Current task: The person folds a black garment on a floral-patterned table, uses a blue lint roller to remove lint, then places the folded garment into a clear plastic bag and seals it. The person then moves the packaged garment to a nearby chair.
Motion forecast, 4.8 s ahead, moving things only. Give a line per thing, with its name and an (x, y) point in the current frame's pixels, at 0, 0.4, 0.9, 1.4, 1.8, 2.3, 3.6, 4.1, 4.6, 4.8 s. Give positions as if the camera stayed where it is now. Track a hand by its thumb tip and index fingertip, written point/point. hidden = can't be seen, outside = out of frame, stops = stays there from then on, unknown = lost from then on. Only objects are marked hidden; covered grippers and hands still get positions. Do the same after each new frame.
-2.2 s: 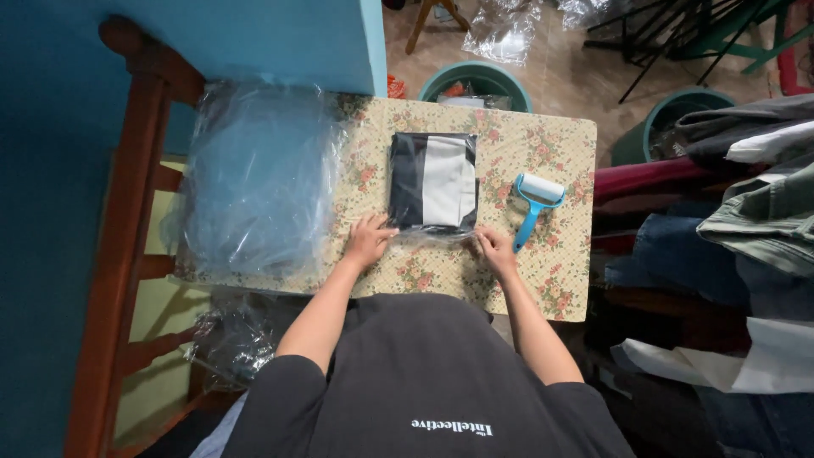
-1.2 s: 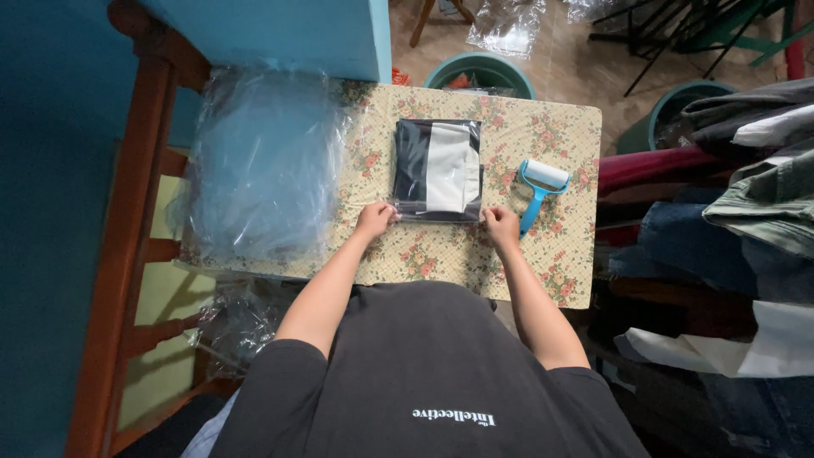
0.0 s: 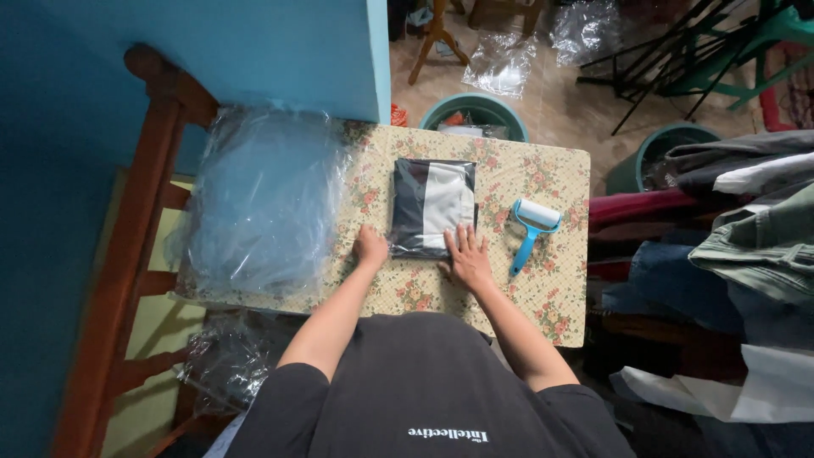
folded black and white garment in a clear plastic bag: (432, 209) (434, 207) (433, 206) (431, 201) (439, 199) (436, 216) (435, 233) stops
left hand: (381, 239)/(376, 231) (422, 265)/(425, 233) (406, 260)/(419, 232) (410, 236)/(410, 229) (423, 217)/(421, 214) (404, 214)/(399, 223) (412, 247)/(411, 221) (414, 245)/(411, 216) (428, 247)/(421, 215) (428, 246)/(422, 215)
right hand: (439, 265)/(445, 232) (436, 264)/(445, 230) (431, 267)/(444, 229) (450, 246)/(448, 218) (458, 231)/(455, 223) (481, 209)/(473, 210) (446, 247)/(466, 222) (445, 245)/(470, 219) (438, 243)/(460, 214) (439, 242)/(459, 213)

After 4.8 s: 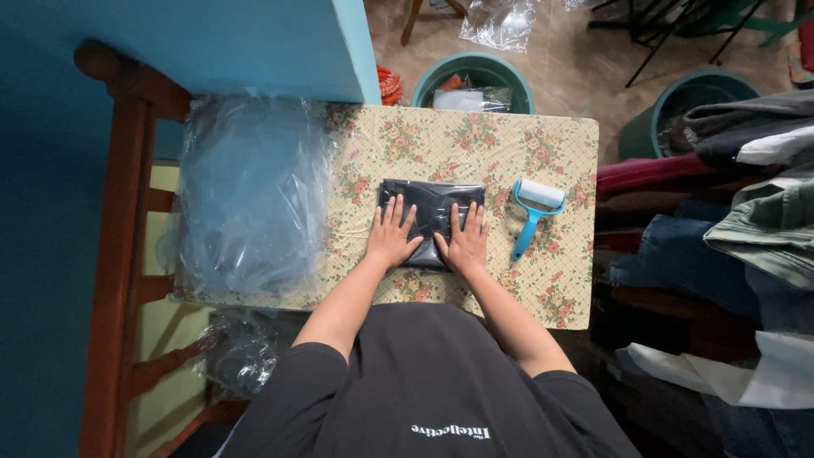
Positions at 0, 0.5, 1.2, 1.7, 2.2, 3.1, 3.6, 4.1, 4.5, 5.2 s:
folded black and white garment in a clear plastic bag: (430, 224) (430, 223) (428, 223) (430, 221) (431, 218) (455, 162) (477, 92) stops
left hand: (423, 240)/(415, 207) (423, 238)/(414, 207) (421, 241)/(414, 208) (403, 247)/(394, 220) (396, 240)/(376, 216) (414, 163)/(410, 148) (441, 71)/(439, 58) (446, 139)/(442, 132) (424, 248)/(425, 239) (552, 337)/(557, 327)
right hand: (434, 235)/(454, 203) (434, 233)/(453, 203) (433, 237)/(455, 206) (444, 250)/(458, 222) (465, 241)/(475, 244) (498, 174)/(497, 166) (524, 82)/(522, 72) (507, 132)/(529, 117) (466, 247)/(475, 231) (556, 363)/(566, 354)

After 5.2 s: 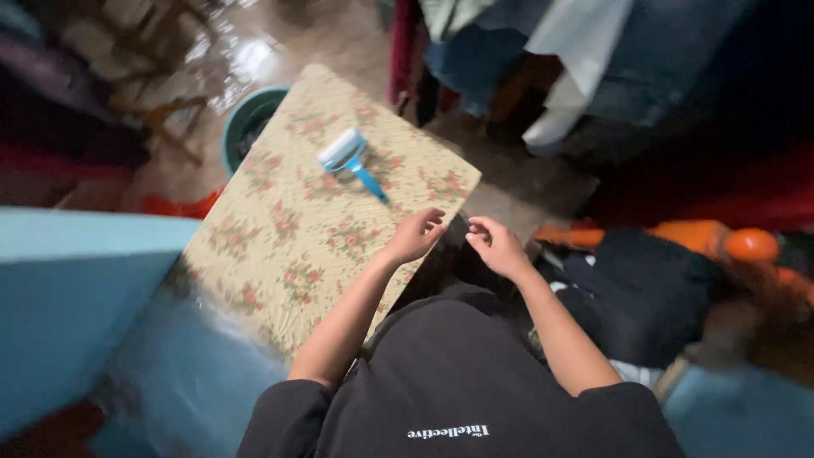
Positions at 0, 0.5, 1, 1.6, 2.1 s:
left hand: (444, 227)/(444, 215) (598, 252)/(606, 239) (653, 329)/(662, 316) (653, 368)/(669, 351) (659, 353)/(649, 348)
right hand: (469, 236)/(470, 221) (631, 291)/(640, 282) (672, 389)/(681, 390) (616, 394)/(629, 395) (638, 382)/(643, 386)

